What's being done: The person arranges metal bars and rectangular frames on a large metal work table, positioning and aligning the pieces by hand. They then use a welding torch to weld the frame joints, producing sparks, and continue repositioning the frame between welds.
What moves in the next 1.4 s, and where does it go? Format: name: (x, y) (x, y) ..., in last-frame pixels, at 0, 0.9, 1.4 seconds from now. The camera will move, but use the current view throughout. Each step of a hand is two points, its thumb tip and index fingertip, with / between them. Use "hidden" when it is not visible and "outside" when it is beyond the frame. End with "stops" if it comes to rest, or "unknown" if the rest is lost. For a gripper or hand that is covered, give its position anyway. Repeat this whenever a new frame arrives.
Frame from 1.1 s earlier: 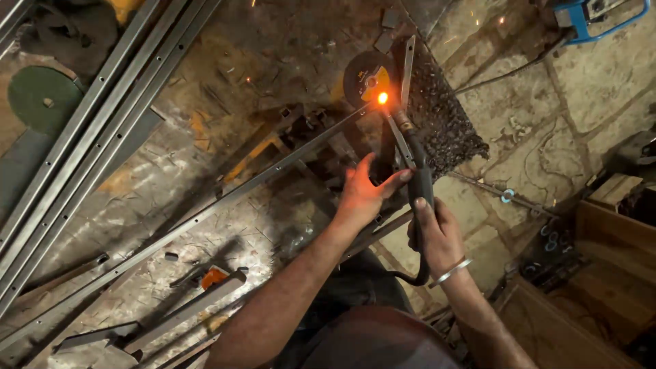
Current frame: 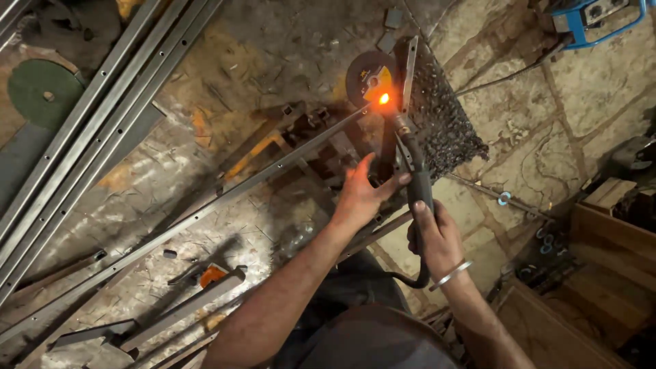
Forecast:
black welding torch: (419, 184) (417, 185) (445, 221)
left hand: (408, 180)/(369, 155) (404, 181)/(367, 155) (373, 203)/(348, 174)
right hand: (420, 203)/(413, 206) (418, 202)/(412, 214) (446, 243)/(437, 238)

